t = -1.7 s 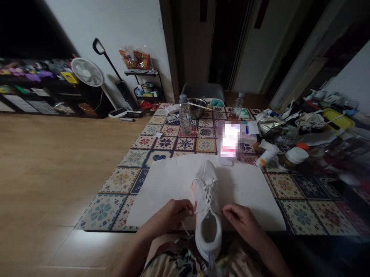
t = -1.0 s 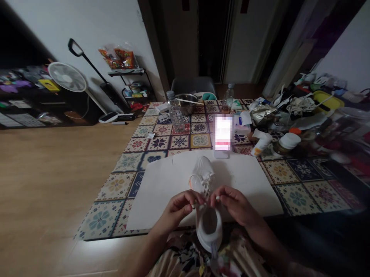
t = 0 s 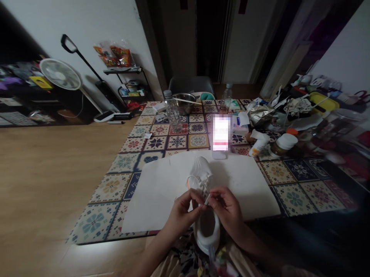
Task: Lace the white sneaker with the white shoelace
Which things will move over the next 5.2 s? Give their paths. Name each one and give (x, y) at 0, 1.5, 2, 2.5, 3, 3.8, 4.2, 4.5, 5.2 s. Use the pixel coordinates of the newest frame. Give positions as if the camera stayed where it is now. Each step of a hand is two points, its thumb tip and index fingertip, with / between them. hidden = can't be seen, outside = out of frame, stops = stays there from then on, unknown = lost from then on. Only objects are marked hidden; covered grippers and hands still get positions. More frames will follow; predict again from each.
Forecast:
white shoelace: (206, 200) (205, 200) (203, 198) (201, 200) (200, 211) (202, 204) (207, 205) (211, 206) (205, 202)
left hand: (207, 206)/(200, 209) (201, 191)/(196, 199) (196, 194)/(193, 194) (200, 215)/(196, 206) (202, 217)/(204, 210) (163, 219)/(170, 223) (198, 228)/(203, 210) (214, 223)/(212, 222) (207, 217)/(208, 219)
right hand: (210, 199)/(208, 196) (212, 218)/(210, 223) (209, 217)/(202, 206) (204, 205)/(197, 208) (217, 225)/(211, 209) (233, 197)/(230, 207) (230, 199)/(227, 201) (212, 223)/(210, 224) (213, 217)/(208, 221)

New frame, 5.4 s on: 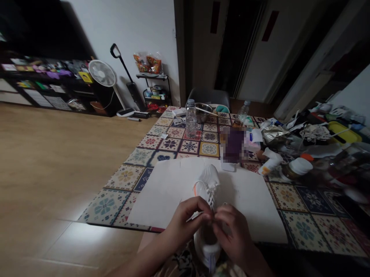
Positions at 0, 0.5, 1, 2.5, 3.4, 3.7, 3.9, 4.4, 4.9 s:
left hand: (213, 217)/(208, 222) (182, 186)/(179, 189) (194, 202)/(194, 210) (212, 213)/(209, 213) (213, 210)/(211, 212) (212, 207)/(210, 210) (213, 207)/(209, 209) (210, 197)/(203, 203) (208, 221)/(205, 210)
right hand: (216, 222)/(210, 221) (247, 208)/(245, 213) (224, 212)/(225, 222) (211, 215)/(209, 214) (214, 210)/(212, 214) (216, 216)/(215, 209) (216, 215)/(209, 213) (211, 225)/(212, 232) (217, 223)/(217, 231)

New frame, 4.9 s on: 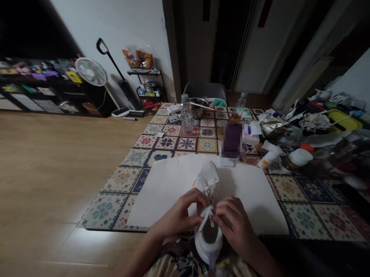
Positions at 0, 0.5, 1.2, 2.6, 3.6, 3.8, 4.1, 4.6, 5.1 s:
left hand: (208, 221)/(205, 208) (214, 220)/(213, 221) (159, 211)/(165, 218) (211, 216)/(196, 186) (180, 187)/(182, 176) (192, 200)/(192, 211) (188, 214)/(192, 220) (204, 213)/(202, 217) (210, 215)/(210, 206)
right hand: (217, 221)/(218, 229) (217, 217)/(213, 213) (257, 201)/(250, 212) (214, 219)/(210, 221) (240, 211)/(238, 222) (222, 211)/(225, 225) (225, 213)/(222, 216) (225, 216)/(219, 219) (209, 211)/(209, 213)

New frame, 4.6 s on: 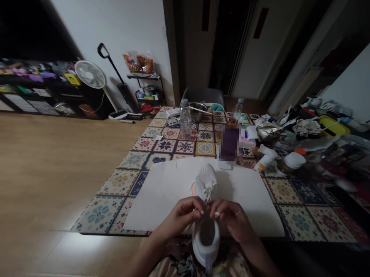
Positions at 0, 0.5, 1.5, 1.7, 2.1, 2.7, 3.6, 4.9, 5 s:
white shoelace: (208, 207) (205, 207) (208, 207) (208, 209) (209, 208) (206, 205) (209, 220) (219, 206) (215, 205)
left hand: (202, 214)/(200, 218) (208, 216)/(208, 208) (208, 212)/(208, 213) (209, 210)/(206, 213) (209, 206)/(203, 214) (202, 199)/(200, 198) (211, 227)/(206, 227) (174, 218)/(174, 224) (199, 228)/(204, 224)
right hand: (223, 217)/(217, 220) (207, 212)/(207, 214) (211, 214)/(210, 216) (211, 215)/(209, 212) (215, 221)/(211, 224) (212, 219)/(211, 219) (213, 219)/(206, 220) (267, 199)/(261, 206) (248, 200)/(246, 209)

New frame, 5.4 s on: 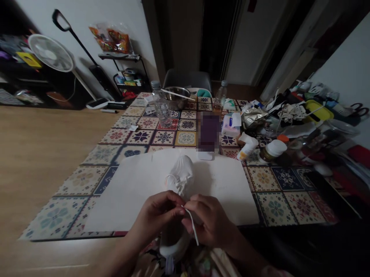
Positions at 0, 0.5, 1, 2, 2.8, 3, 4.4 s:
white shoelace: (184, 205) (178, 200) (178, 200) (176, 203) (179, 207) (180, 209) (178, 200)
left hand: (186, 210)/(183, 211) (182, 210)/(182, 188) (180, 214)/(180, 213) (174, 196)/(166, 193) (161, 202)/(163, 208) (163, 213)/(161, 219) (178, 210)/(175, 211)
right hand: (185, 218)/(180, 212) (182, 211)/(176, 206) (183, 202)/(187, 207) (186, 209)/(184, 211) (194, 207)/(195, 213) (194, 214)/(196, 217) (180, 205)/(180, 202)

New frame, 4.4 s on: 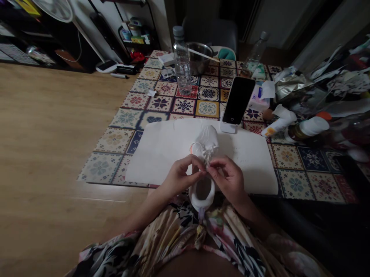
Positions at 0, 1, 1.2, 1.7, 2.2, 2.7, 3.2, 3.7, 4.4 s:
white shoelace: (206, 165) (207, 166) (208, 169) (204, 167) (204, 171) (206, 173) (208, 175) (201, 173) (208, 174)
left hand: (207, 173)/(202, 174) (209, 169)/(204, 171) (209, 166)/(203, 169) (208, 165)/(201, 168) (202, 158)/(197, 163) (203, 180)/(200, 169) (207, 181)/(204, 180) (173, 184)/(174, 186) (198, 198)/(205, 183)
right hand: (208, 169)/(209, 166) (207, 175)/(206, 173) (210, 172)/(211, 170) (207, 174)/(198, 173) (206, 187)/(205, 192) (211, 178)/(211, 180) (216, 180)/(212, 178) (213, 175)/(211, 177) (227, 177)/(226, 180)

